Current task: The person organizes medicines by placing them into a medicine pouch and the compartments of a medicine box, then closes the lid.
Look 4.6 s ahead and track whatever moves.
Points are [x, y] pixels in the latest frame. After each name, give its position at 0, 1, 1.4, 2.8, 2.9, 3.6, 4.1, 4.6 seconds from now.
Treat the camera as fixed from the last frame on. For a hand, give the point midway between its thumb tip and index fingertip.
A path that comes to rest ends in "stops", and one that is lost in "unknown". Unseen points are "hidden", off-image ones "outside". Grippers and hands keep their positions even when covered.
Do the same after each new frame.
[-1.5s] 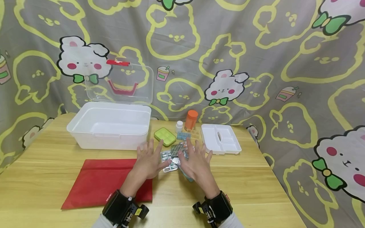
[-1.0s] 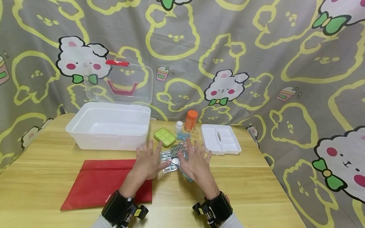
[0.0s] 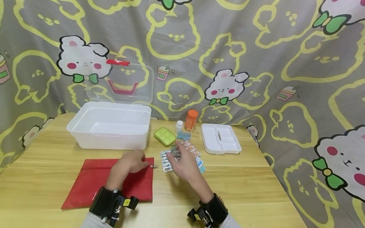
red zippered medicine pouch: [108, 182] [112, 180] [121, 178] [143, 165] stops
left hand: [145, 165] [146, 163] [154, 160] [182, 155] [184, 157] [180, 158] [179, 157] [177, 158]
right hand: [171, 148] [167, 155] [164, 157] [179, 149] stops

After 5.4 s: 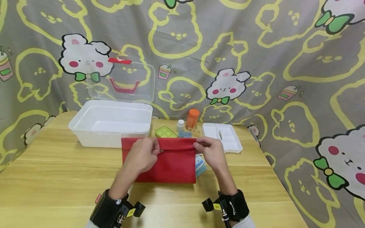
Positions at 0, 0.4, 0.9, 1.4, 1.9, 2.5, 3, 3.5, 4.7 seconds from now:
red zippered medicine pouch: [160, 160] [174, 153] [173, 153] [171, 156] [170, 156] [162, 159] [160, 160] [157, 163] [153, 153]
left hand: [156, 155] [138, 148] [131, 147] [129, 148] [132, 143] [161, 143] [165, 147] [161, 149] [154, 138]
right hand: [195, 143] [210, 139] [210, 140] [206, 144] [205, 146] [198, 147] [196, 148] [193, 149] [189, 130]

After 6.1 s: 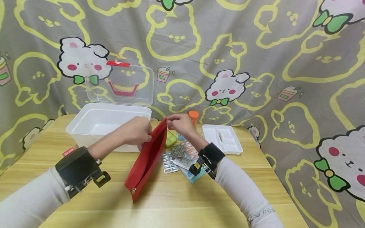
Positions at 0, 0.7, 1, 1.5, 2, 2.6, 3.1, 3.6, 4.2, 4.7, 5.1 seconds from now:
orange and white capsule blister pack: [191, 151] [191, 151] [191, 151] [190, 151] [190, 151] [191, 151] [192, 151] [195, 148] [193, 140] [183, 135] [172, 135]
right hand: [166, 121] [186, 139] [189, 143] [192, 149] [197, 153] [198, 157] [200, 154] [202, 147] [195, 137] [187, 128] [176, 125]

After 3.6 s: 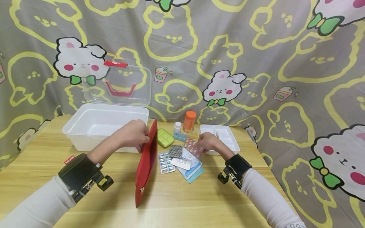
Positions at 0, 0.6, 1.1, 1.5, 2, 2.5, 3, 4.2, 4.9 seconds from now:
orange and white capsule blister pack: [193, 148] [190, 140] [181, 134] [170, 134] [166, 136] [163, 137] [161, 139] stops
right hand: [199, 147] [193, 137] [184, 128] [174, 125] [168, 128] [167, 132] [164, 133] [164, 134] [172, 142]

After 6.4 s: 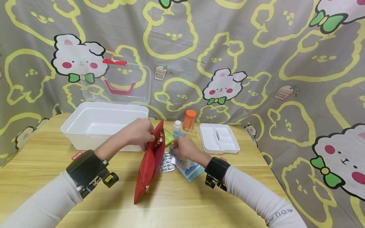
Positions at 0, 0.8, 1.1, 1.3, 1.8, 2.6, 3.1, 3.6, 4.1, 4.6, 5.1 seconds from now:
dark green and orange capsule blister pack: [174, 151] [178, 142] [180, 137] [181, 136] [182, 132] [171, 130] [166, 134] [162, 137] [159, 140] [159, 142] [158, 143]
right hand: [174, 151] [180, 142] [185, 138] [186, 136] [186, 125] [176, 121] [171, 124] [166, 128] [162, 132] stops

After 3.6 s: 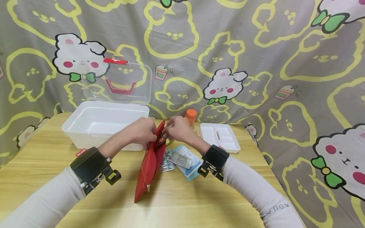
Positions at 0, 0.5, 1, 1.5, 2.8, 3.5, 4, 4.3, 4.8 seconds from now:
dark green and orange capsule blister pack: [163, 137] [160, 139] [159, 141] [158, 142] [156, 145] stops
right hand: [167, 128] [163, 132] [163, 133] [162, 133] [169, 136] [166, 152] stops

